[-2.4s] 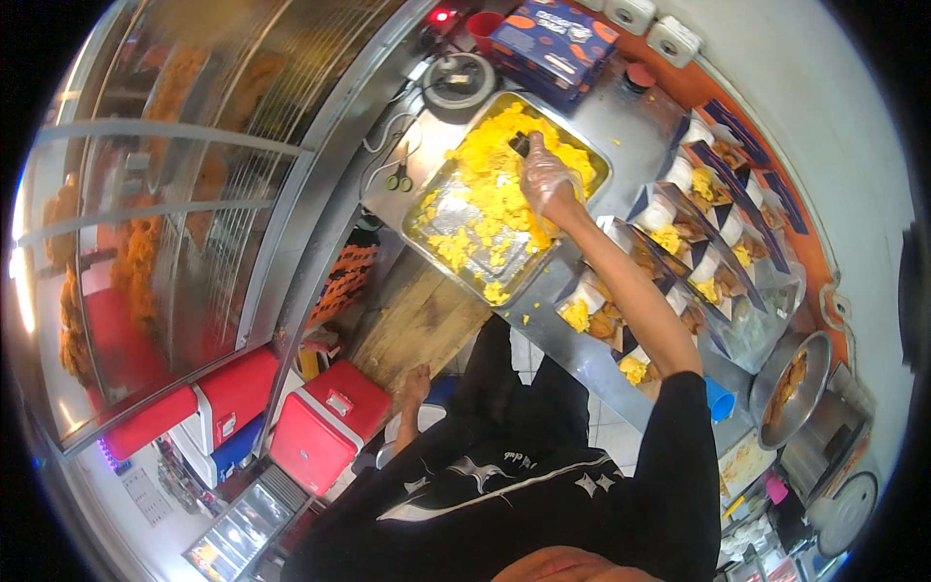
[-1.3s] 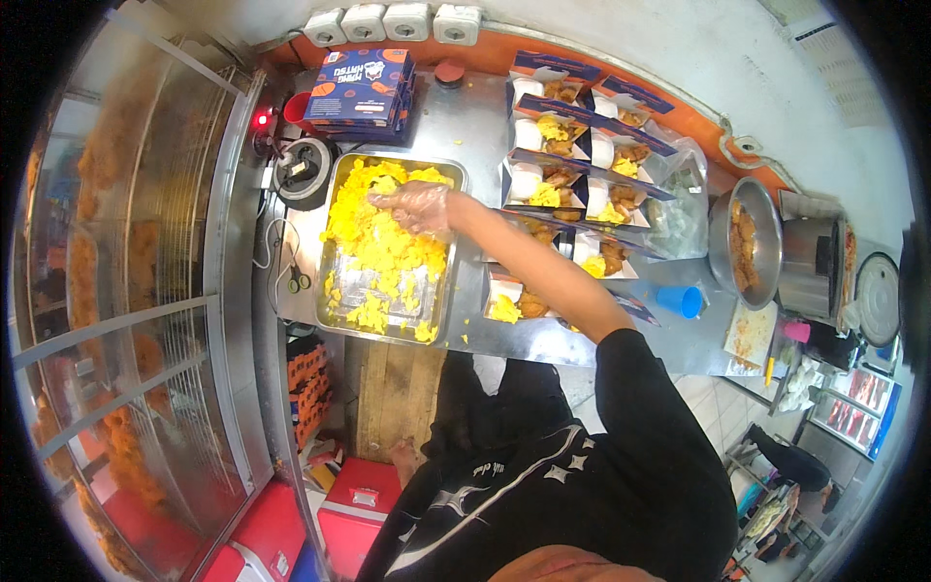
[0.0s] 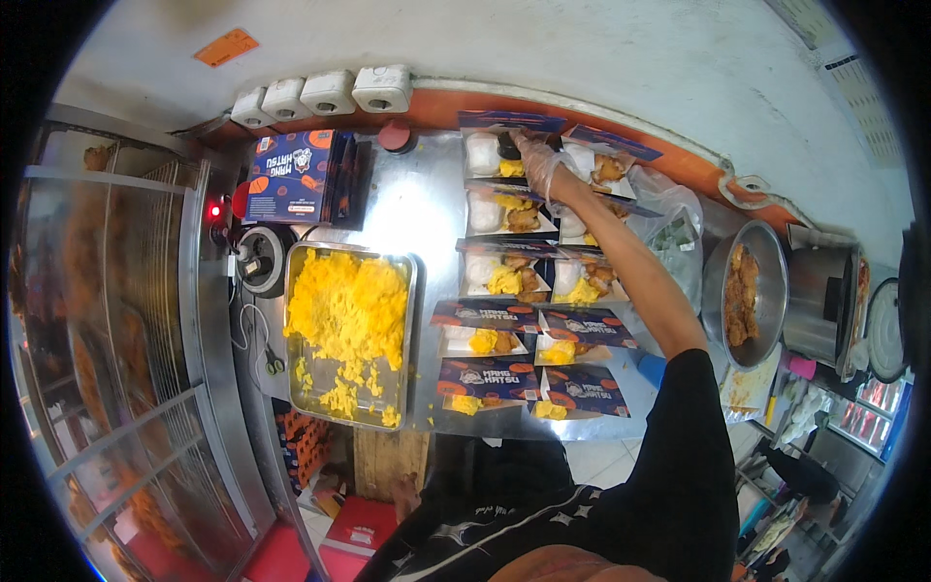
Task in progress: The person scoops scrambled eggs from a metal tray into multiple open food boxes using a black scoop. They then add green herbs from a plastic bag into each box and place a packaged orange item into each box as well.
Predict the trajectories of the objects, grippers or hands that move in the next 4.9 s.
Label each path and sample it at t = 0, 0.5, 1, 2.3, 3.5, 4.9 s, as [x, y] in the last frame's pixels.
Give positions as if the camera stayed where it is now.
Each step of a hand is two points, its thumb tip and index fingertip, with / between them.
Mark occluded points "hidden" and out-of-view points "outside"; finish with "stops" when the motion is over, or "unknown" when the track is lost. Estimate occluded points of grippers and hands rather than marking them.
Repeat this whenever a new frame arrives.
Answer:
black scoop: [509, 145] [334, 280] [306, 316] [327, 332] [337, 341] [596, 167]
right hand: [536, 165]/[519, 136] [363, 275]/[359, 258] [320, 324]/[316, 300] [334, 344]/[342, 306] [353, 340]/[352, 324] [596, 180]/[595, 153]

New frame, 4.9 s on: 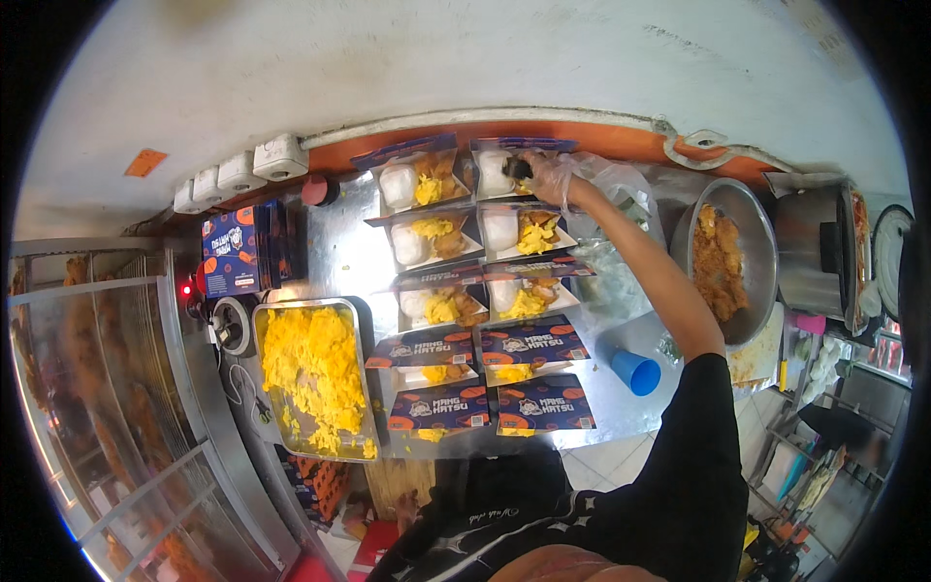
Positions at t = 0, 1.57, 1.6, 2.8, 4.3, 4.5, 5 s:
black scoop: [516, 169] [315, 375] stops
bunch of green herb packets: hidden hidden hidden hidden [567, 454] [534, 480] [492, 475]
left hand: [416, 486]/[419, 494] [463, 525]/[453, 511] [474, 528]/[465, 515] [573, 202]/[584, 171] [564, 463]/[557, 434] [531, 485]/[518, 463] [485, 485]/[470, 461]
right hand: [525, 180]/[520, 151] [527, 465]/[557, 441] [537, 470]/[567, 445] [673, 500]/[657, 484] [603, 436]/[601, 427] [563, 455]/[562, 450] [558, 383]/[552, 382]

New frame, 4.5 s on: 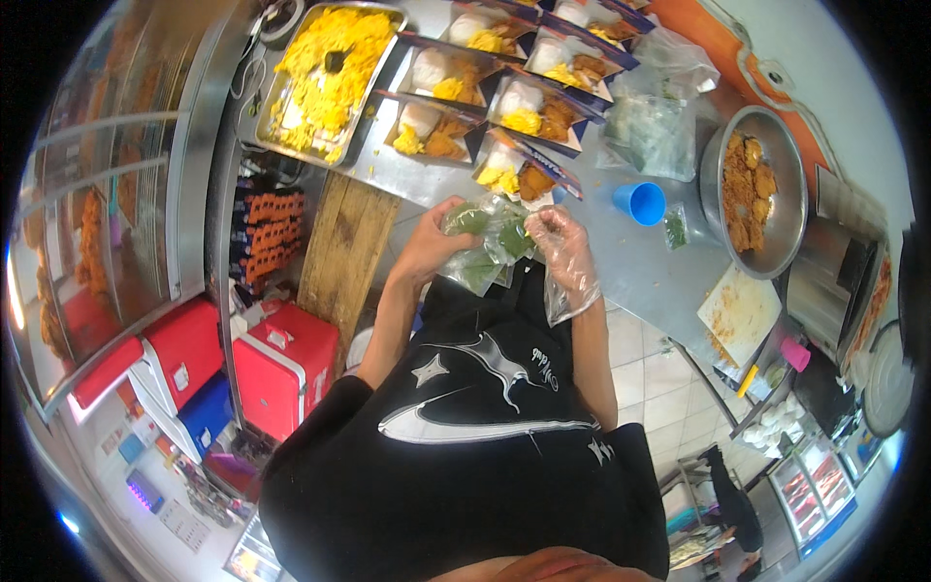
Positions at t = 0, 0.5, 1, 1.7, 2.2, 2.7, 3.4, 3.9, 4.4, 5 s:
bunch of green herb packets: [486, 240] [442, 221] [449, 221] [418, 215] [403, 224] [407, 213] [423, 200] [386, 209] [395, 211] [394, 214]
green herb packet: hidden hidden hidden hidden hidden [505, 143] [515, 166] [522, 184] stops
left hand: [480, 243]/[479, 211] [429, 225]/[428, 196] [436, 222]/[437, 196] [401, 222]/[405, 198] [386, 231]/[383, 209] [395, 216]/[388, 195] [409, 202]/[402, 175] [376, 208]/[367, 184] stops
right hand: [532, 222]/[534, 221] [557, 172]/[551, 171] [489, 199]/[489, 199] [469, 160]/[464, 163] [448, 127]/[442, 134] [520, 134]/[515, 144] [496, 133]/[495, 138] [470, 77]/[481, 87] [449, 98]/[442, 103] [501, 23]/[494, 30]

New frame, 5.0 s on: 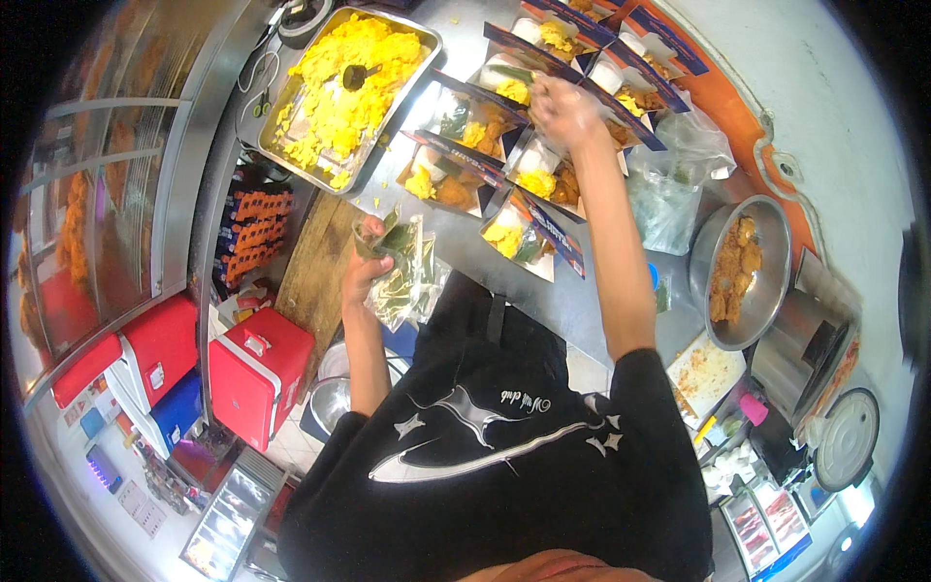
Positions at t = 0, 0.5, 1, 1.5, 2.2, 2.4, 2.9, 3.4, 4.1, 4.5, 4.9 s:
bunch of green herb packets: [403, 266] [427, 253] [467, 231] [462, 216] [491, 189] [492, 185] [479, 179] [473, 178] [473, 120] [461, 106] [500, 93]
green herb packet: hidden hidden [555, 171] [608, 136] hidden hidden hidden hidden hidden hidden hidden
green herb packet: hidden hidden hidden hidden [594, 134] [636, 97] [624, 93] stops
green herb packet: hidden hidden hidden hidden hidden hidden hidden hidden [511, 149] [644, 43] hidden
left hand: [390, 265]/[380, 229] [416, 250]/[411, 205] [461, 226]/[463, 169] [460, 206]/[451, 155] [492, 187]/[491, 133] [491, 174]/[490, 124] [479, 168]/[474, 122] [471, 173]/[466, 127] [489, 128]/[469, 80] [487, 126]/[467, 84] [528, 114]/[506, 73]
right hand: [540, 76]/[530, 81] [484, 165]/[488, 167] [590, 173]/[588, 171] [628, 133]/[624, 133] [630, 139]/[617, 139] [649, 105]/[640, 104] [647, 105]/[642, 104] [578, 42]/[575, 48] [531, 119]/[526, 131] [661, 42]/[656, 51] [636, 49]/[647, 42]

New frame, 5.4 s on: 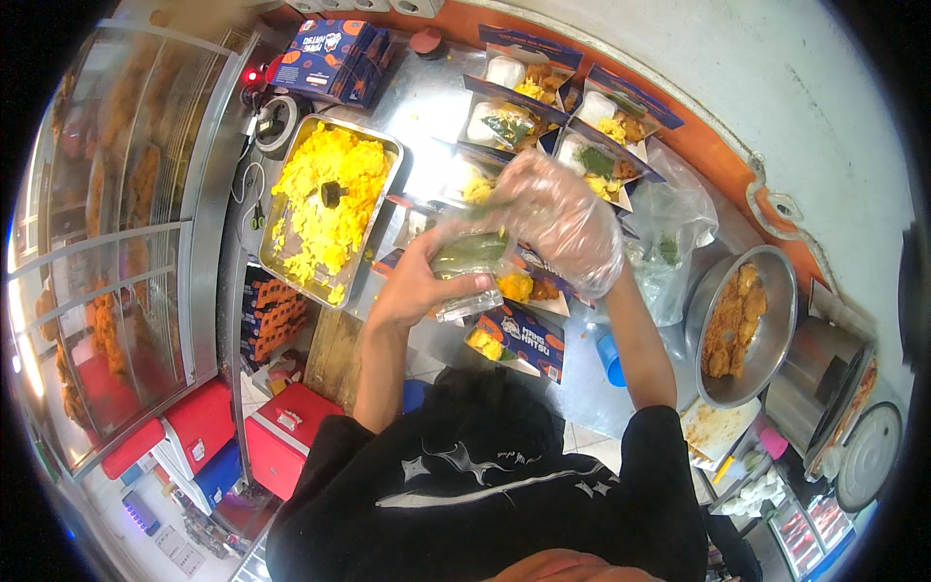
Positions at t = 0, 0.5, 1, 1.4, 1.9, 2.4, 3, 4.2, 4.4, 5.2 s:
bunch of green herb packets: [470, 262] [412, 242] [393, 110] hidden hidden hidden hidden hidden hidden hidden
green herb packet: [477, 217] [521, 60] hidden hidden hidden hidden hidden hidden hidden hidden
left hand: [488, 281]/[486, 232] [404, 218]/[409, 201] [397, 102]/[381, 89] [394, 73]/[388, 69] [767, 426]/[734, 409] [730, 462]/[706, 465] [753, 459]/[730, 463] stops
right hand: [505, 203]/[507, 185] [524, 64]/[526, 69] [677, 249]/[657, 234] [701, 443]/[695, 434] [782, 510]/[770, 479] [864, 376]/[868, 370] [881, 376]/[884, 372] [858, 456]/[868, 440] [862, 394]/[868, 383] [837, 418]/[844, 410]

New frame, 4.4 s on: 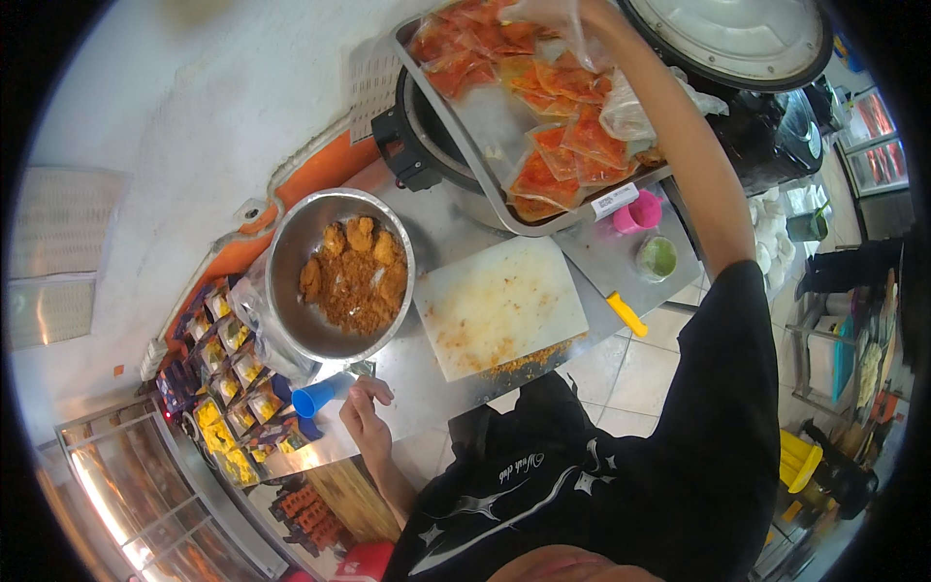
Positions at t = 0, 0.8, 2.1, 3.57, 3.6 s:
orange sauce packet: hidden hidden [467, 338] [422, 383] [421, 382]
orange sauce packet: hidden hidden [509, 261] [434, 374] [433, 373]
left hand: [348, 387]/[384, 402] [362, 378]/[395, 394] [420, 319]/[445, 304] [396, 365]/[406, 354] [397, 365]/[406, 354]
right hand: [500, 27]/[489, 12] [558, 89]/[548, 68] [532, 228]/[528, 218] [617, 88]/[603, 58] [616, 88]/[601, 56]

